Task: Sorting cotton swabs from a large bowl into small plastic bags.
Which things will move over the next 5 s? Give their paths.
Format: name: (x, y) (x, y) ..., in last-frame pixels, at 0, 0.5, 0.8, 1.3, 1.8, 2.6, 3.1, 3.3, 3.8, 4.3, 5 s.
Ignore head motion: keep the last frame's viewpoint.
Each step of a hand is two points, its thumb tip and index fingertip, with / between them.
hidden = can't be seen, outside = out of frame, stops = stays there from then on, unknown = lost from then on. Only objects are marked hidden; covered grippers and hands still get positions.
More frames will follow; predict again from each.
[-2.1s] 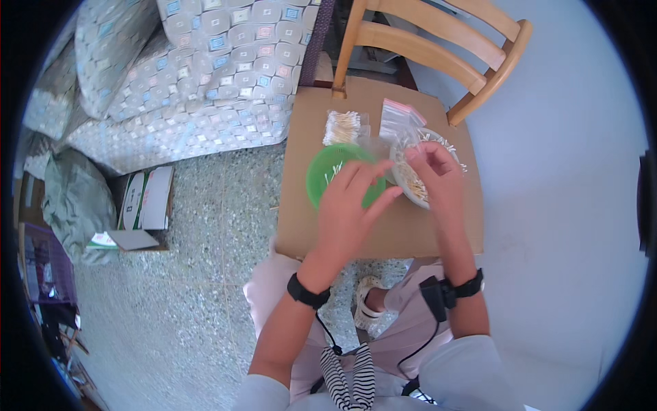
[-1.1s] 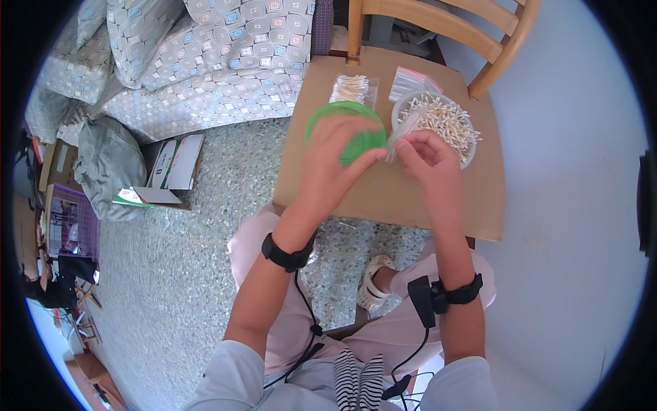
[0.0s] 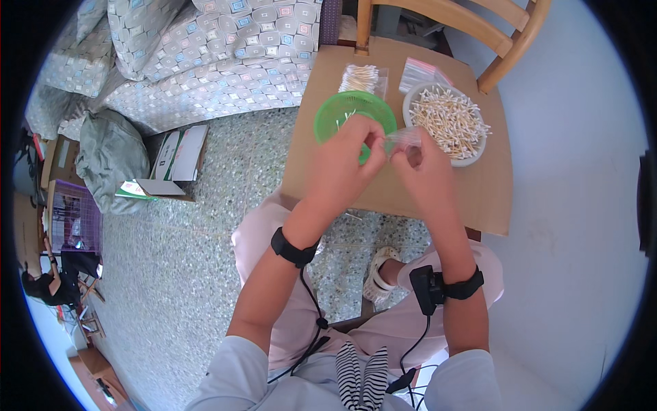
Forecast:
small clear zip bag: (402, 140) (408, 135) (395, 131) (407, 125) (375, 127) (381, 143) (371, 126) (377, 121) (365, 125) (371, 120) (365, 135)
left hand: (377, 141)/(374, 135) (401, 152)/(394, 142) (374, 133)/(371, 121) (401, 152)/(399, 124) (369, 118)/(358, 104) (373, 142)/(375, 124) (377, 151)/(392, 135) (380, 129)/(368, 99) (375, 137)/(379, 110) (386, 129)/(368, 115) (375, 132)/(366, 118)
right hand: (394, 154)/(404, 152) (403, 147)/(417, 152) (405, 145)/(420, 147) (419, 133)/(429, 131) (391, 147)/(401, 141) (400, 139)/(416, 134) (391, 143)/(403, 138) (402, 140)/(414, 137) (399, 138)/(397, 115) (404, 129)/(429, 101) (401, 130)/(413, 139)

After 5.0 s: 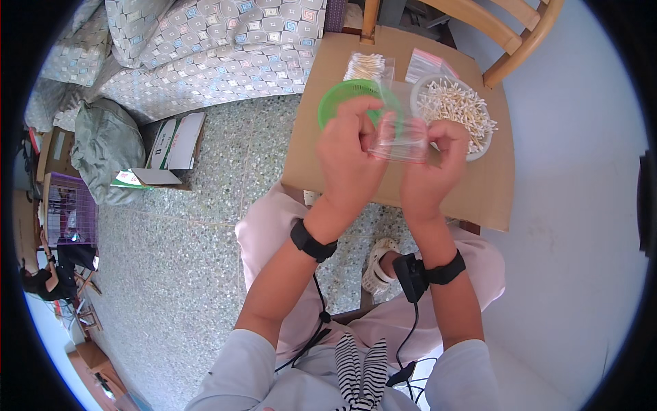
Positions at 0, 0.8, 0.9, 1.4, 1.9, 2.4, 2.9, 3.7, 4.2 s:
small clear zip bag: (398, 128) (381, 131) (377, 129) stops
wooden cotton swab: hidden hidden hidden hidden (453, 118) (459, 103) (376, 104) (362, 100) (392, 118)
left hand: (382, 123)/(373, 108) (379, 141)/(381, 127) (374, 135)/(375, 124) (375, 132)/(363, 96) (377, 128)/(380, 103) (390, 120)/(383, 93) (382, 120)/(383, 104) (365, 116)/(365, 104) (390, 129)/(388, 119)
right hand: (409, 122)/(422, 132) (387, 134)/(392, 119) (386, 132)/(391, 116) (440, 136)/(440, 124) (451, 119)/(450, 115) (450, 99)/(451, 97) (380, 109)/(383, 98) (412, 110)/(410, 99) unknown

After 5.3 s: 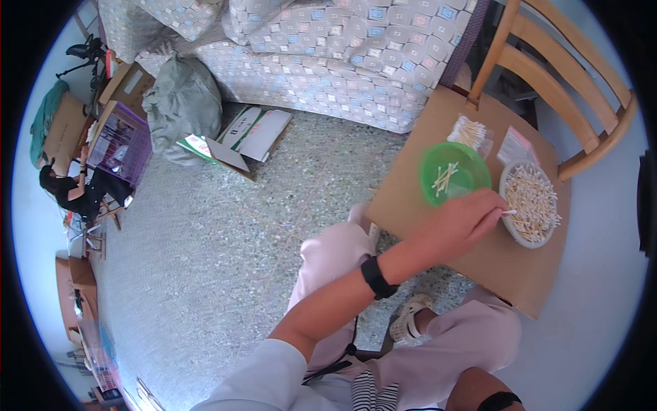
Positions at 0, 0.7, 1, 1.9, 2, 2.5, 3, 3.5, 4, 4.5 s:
wooden cotton swab: (506, 213) (514, 221) (515, 270) hidden hidden hidden (478, 170) (500, 184) (481, 177) (504, 186)
left hand: (501, 221)/(501, 211) (508, 229)/(502, 226) (500, 286)/(506, 286) (297, 189)/(280, 203) (320, 182)/(301, 191) (331, 185)/(316, 183) (475, 186)/(480, 184) (491, 190)/(493, 193) (474, 177)/(473, 171) (471, 201)/(472, 189)

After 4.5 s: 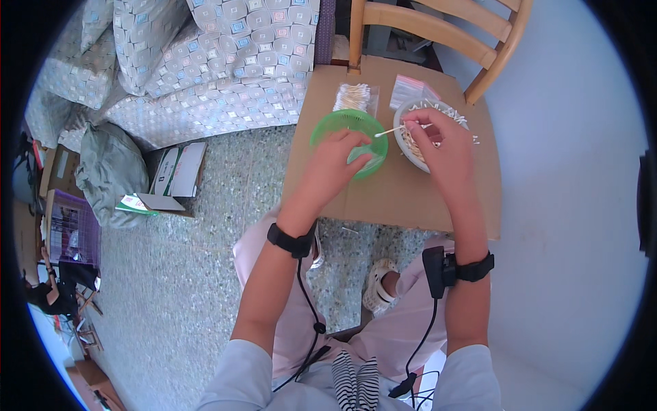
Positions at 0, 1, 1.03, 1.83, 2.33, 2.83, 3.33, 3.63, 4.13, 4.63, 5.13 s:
small clear zip bag: (361, 158) (365, 150) (367, 149) (369, 142) (378, 148) (370, 155) stops
wooden cotton swab: (391, 130) (385, 157) (386, 157) (368, 140) hidden hidden hidden (364, 159) stops
wooden cotton swab: hidden hidden hidden hidden hidden (438, 96) (383, 133) (391, 127) (374, 130) (385, 122) (405, 123)
left hand: (372, 157)/(370, 146) (366, 165)/(361, 158) (365, 165)/(361, 157) (365, 144)/(362, 140) (378, 153)/(373, 148) (375, 135)/(372, 128) (383, 148)/(386, 142) (372, 138)/(376, 129) (368, 134)/(367, 128) (365, 126)/(368, 118) (374, 134)/(371, 122)
right hand: (409, 128)/(409, 122) (394, 153)/(400, 151) (395, 152)/(401, 151) (400, 144)/(389, 135) (433, 150)/(431, 147) (445, 108)/(446, 102) (385, 136)/(381, 123) (391, 131)/(392, 123) (387, 139)/(384, 142) (402, 127)/(402, 124) (426, 128)/(425, 120)

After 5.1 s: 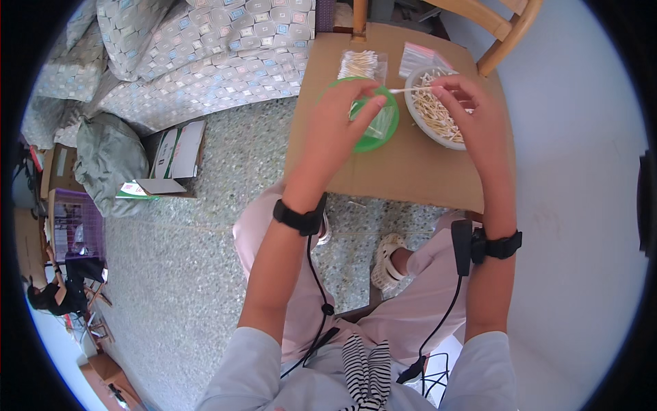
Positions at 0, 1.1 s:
wooden cotton swab: (415, 89) (392, 104)
left hand: (381, 101)/(377, 88) (389, 114)/(387, 112)
right hand: (438, 95)/(436, 87) (399, 112)/(396, 106)

